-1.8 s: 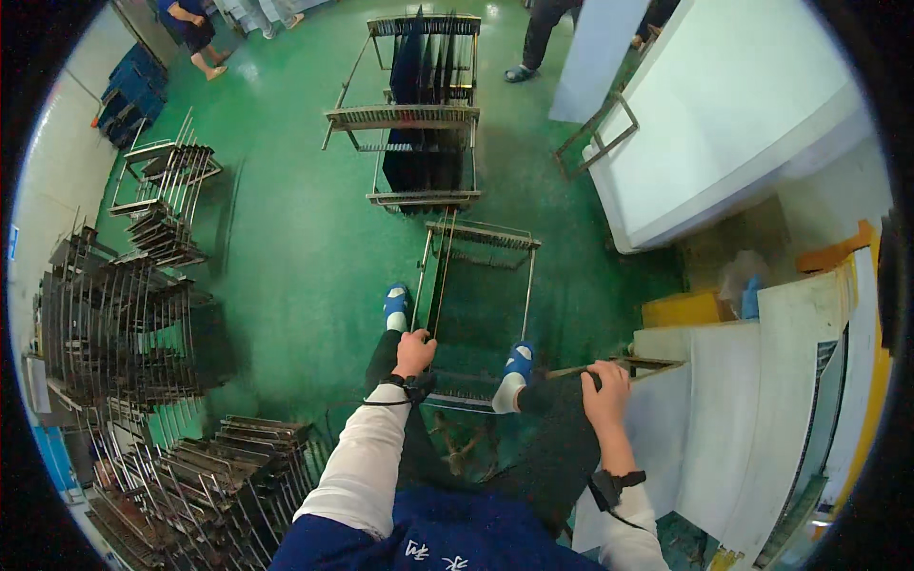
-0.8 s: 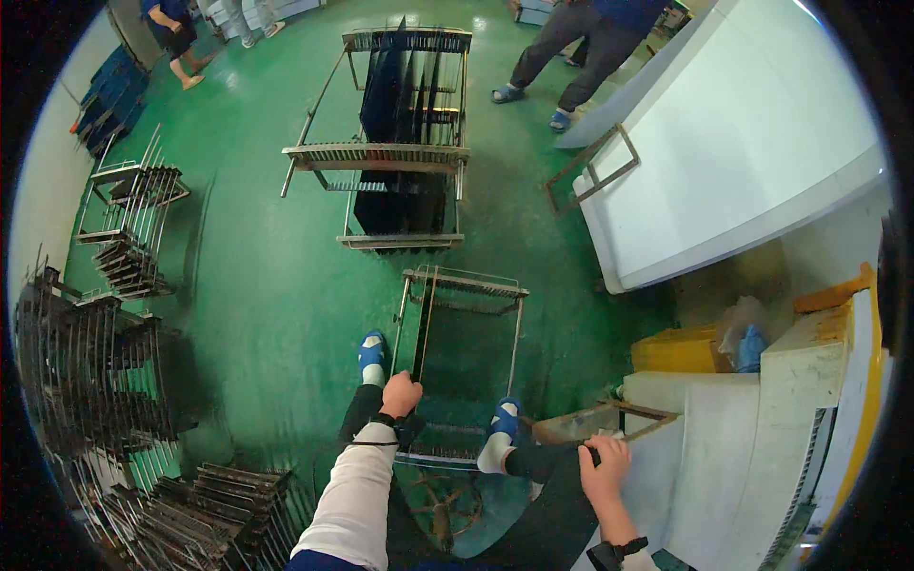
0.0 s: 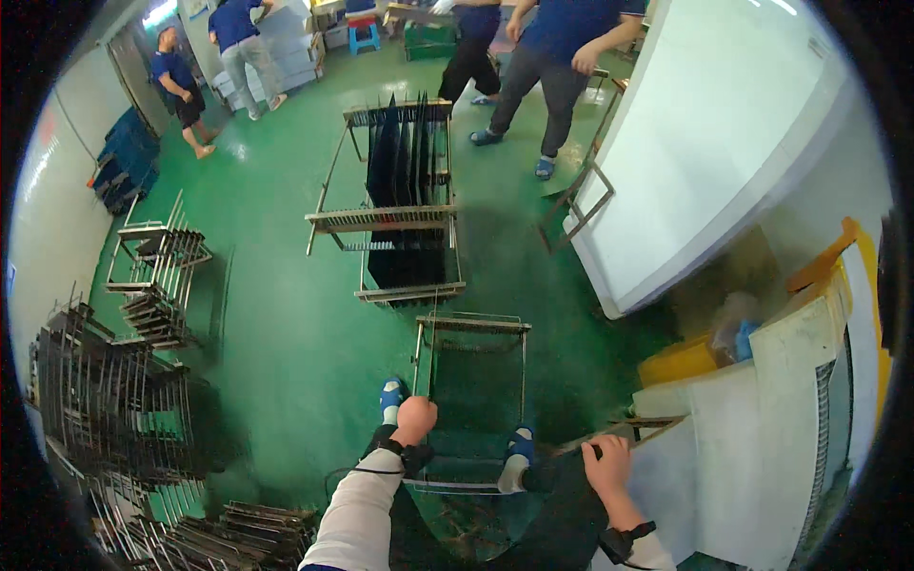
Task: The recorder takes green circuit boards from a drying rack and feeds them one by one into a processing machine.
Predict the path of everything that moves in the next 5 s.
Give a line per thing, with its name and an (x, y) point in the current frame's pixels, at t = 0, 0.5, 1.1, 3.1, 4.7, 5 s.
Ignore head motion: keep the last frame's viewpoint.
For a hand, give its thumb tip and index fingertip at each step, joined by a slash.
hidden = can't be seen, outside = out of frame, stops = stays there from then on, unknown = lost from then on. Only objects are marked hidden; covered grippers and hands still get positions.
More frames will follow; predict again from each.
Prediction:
green circuit board: (433, 385) (428, 404) (575, 512) hidden (826, 477) hidden
left hand: (429, 405)/(426, 409) (400, 384)/(389, 389) (308, 489)/(330, 478) (394, 440)/(401, 446) (410, 447)/(412, 458) (400, 452)/(400, 455)
right hand: (586, 447)/(593, 445) (583, 442)/(589, 442) (671, 404)/(640, 396) (776, 530)/(775, 528) (783, 496)/(782, 489) (790, 488)/(791, 480)

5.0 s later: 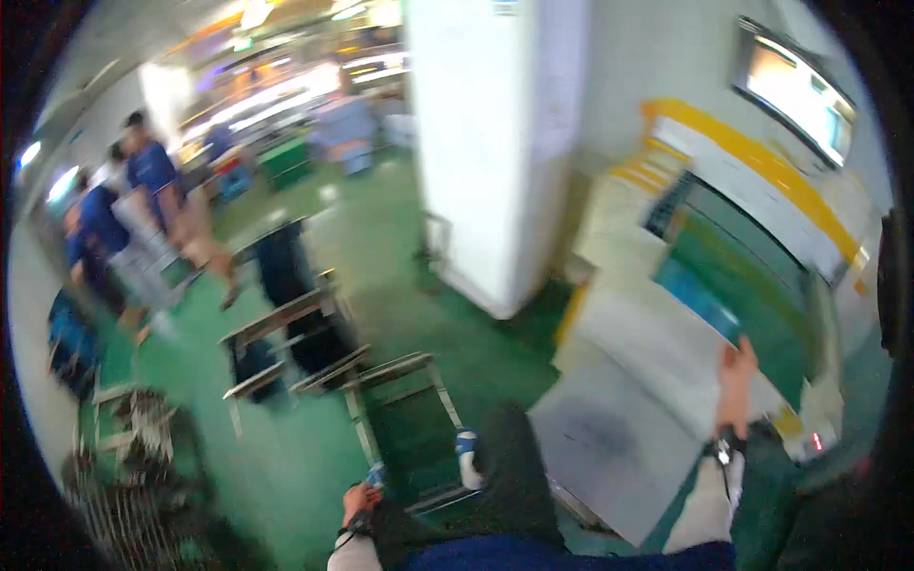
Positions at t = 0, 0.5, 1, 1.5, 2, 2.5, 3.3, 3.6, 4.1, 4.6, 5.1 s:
green circuit board: (735, 300) (788, 307) (794, 307) (782, 299) (752, 301) (726, 271) stops
left hand: (369, 485)/(371, 489) (366, 486)/(373, 488) (372, 491)/(375, 493) (363, 489)/(371, 491) (363, 486)/(368, 490) (374, 485)/(374, 488) (366, 492)/(370, 496) (369, 483)/(374, 488) (389, 475)/(387, 480) (393, 463)/(383, 468) (392, 456)/(390, 464)
right hand: (736, 337)/(735, 331) (735, 346)/(730, 348) (734, 336)/(728, 337) (733, 329)/(726, 329) (738, 334)/(731, 335) (653, 347)/(640, 350) (495, 407)/(502, 403) (493, 405)/(500, 404) (495, 404)/(501, 403) (498, 406)/(502, 403) (503, 410)/(505, 403)

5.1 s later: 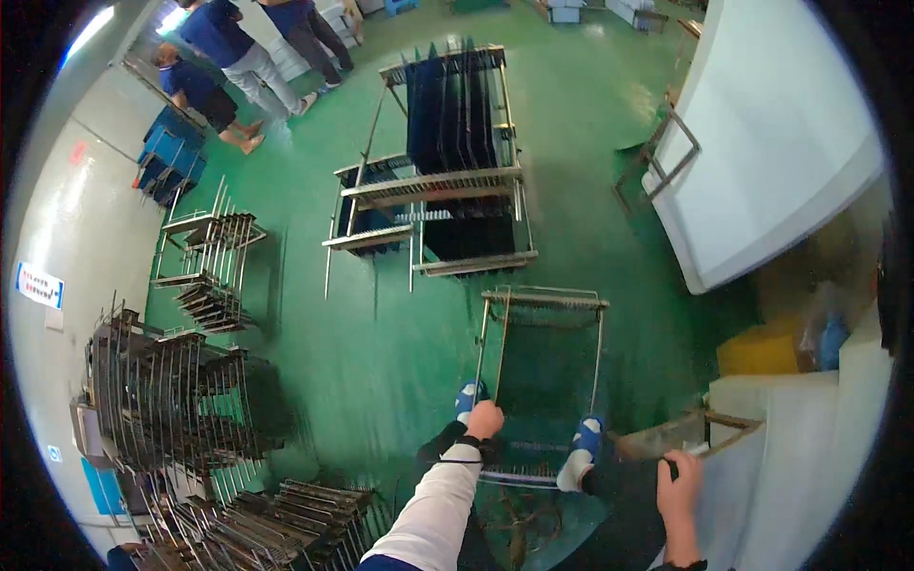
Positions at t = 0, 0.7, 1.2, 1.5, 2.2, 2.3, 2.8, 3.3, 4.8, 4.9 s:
green circuit board: (500, 374) (503, 373) (496, 385) (519, 408) (646, 478) (648, 457) (652, 473) (598, 486) (608, 500) (617, 504)
left hand: (500, 406)/(492, 412) (497, 405)/(490, 406) (483, 397)/(474, 398) (479, 422)/(463, 422) outside outside (435, 450)/(449, 437) (427, 441)/(461, 431) (422, 453)/(469, 430) (428, 450)/(473, 426)
right hand: (664, 466)/(671, 459) (663, 461)/(669, 455) (661, 452)/(666, 449) (662, 444)/(666, 441) (705, 472)/(684, 458) (719, 460)/(698, 447) (768, 544)/(747, 520) (732, 555)/(686, 539) outside/(712, 568) outside

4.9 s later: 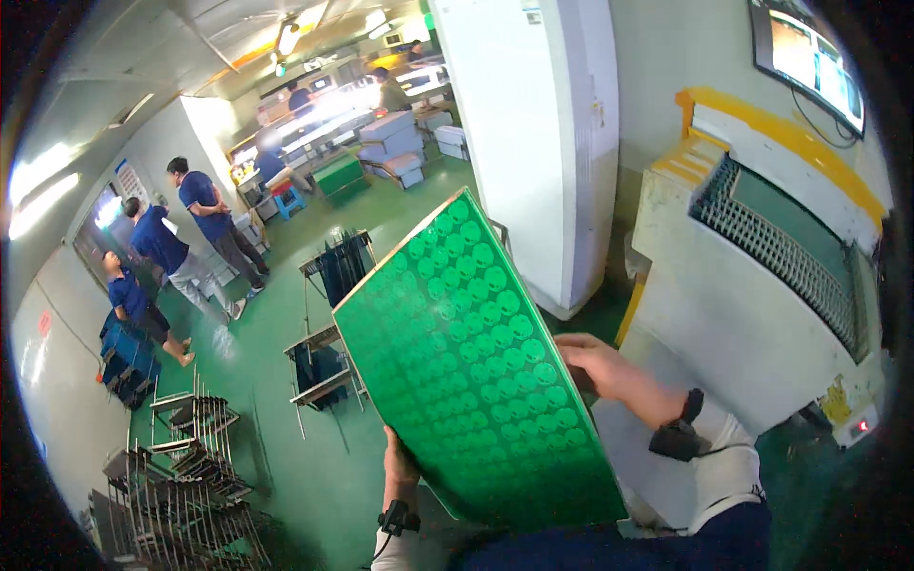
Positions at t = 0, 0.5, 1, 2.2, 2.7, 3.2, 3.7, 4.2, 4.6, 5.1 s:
green circuit board: (468, 374) (470, 372) (473, 370) (500, 375) (515, 378) (552, 358) (761, 244) (790, 263) (790, 254) (788, 252)
green circuit board: hidden hidden hidden (494, 372) (512, 379) (531, 375) (513, 417) (514, 413) (521, 408) (510, 418)
left hand: (385, 425)/(410, 415) (386, 424)/(411, 413) (387, 421)/(413, 408) (396, 415)/(422, 411) (413, 410)/(434, 412) (426, 397)/(445, 402) (424, 423)/(427, 430) (422, 421)/(427, 428) (429, 419)/(437, 423) (424, 423)/(428, 429)
right hand: (552, 347)/(535, 351) (570, 346)/(553, 346) (574, 349)/(558, 348) (600, 324)/(598, 323) (606, 346)/(605, 346) (649, 330)/(641, 324) (819, 326)/(815, 319) (805, 323)/(803, 325) (806, 310)/(796, 313) (807, 308)/(798, 310)

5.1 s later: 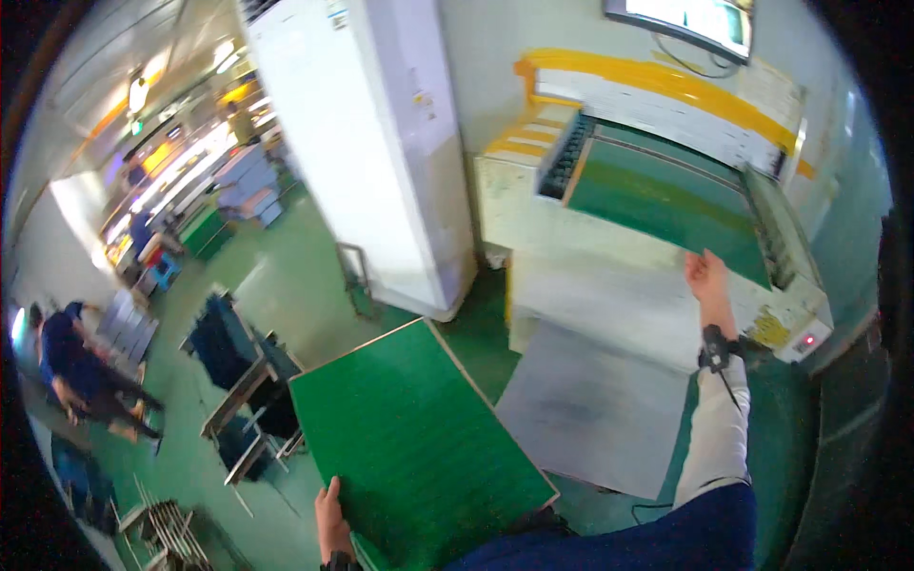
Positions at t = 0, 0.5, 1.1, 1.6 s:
green circuit board: (411, 450) (412, 444) (396, 436) (403, 455)
right hand: (706, 248)/(696, 253) (709, 240)/(698, 248) (495, 383)/(486, 394) (482, 401)/(474, 401)

